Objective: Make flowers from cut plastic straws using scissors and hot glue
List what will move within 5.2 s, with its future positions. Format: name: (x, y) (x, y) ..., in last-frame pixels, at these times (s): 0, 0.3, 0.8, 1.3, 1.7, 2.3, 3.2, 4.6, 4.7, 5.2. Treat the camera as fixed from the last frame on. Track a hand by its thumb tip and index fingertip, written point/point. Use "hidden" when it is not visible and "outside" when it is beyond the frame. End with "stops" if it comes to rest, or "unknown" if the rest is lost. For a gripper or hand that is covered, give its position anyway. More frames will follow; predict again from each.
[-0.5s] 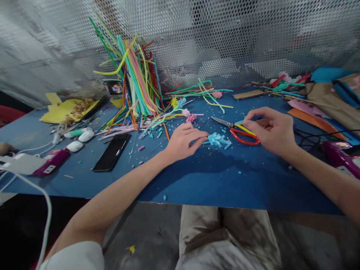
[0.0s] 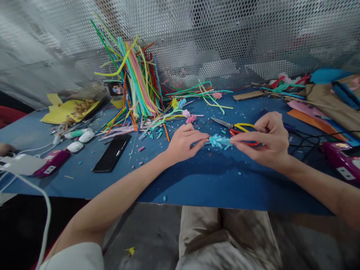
light blue straw flower: (218, 141) (219, 142) (218, 142) (217, 143) (218, 143) (218, 144) (217, 139) (216, 135) (215, 134) (216, 131)
left hand: (207, 142)/(210, 139) (208, 143)/(210, 140) (207, 143)/(209, 140) (207, 143)/(209, 140) (207, 143)/(209, 140) (207, 144)/(210, 140) (206, 140)/(209, 136) (205, 137)/(207, 134) (205, 136)/(207, 134) (205, 134)/(207, 131)
right hand: (235, 140)/(234, 138) (233, 139)/(232, 137) (231, 141)/(229, 139) (231, 142)/(229, 141) (231, 143)/(229, 143) (234, 144)/(231, 141) (260, 109)/(252, 108) (242, 131)/(240, 131) (249, 123)/(248, 124) (246, 119)/(250, 120)

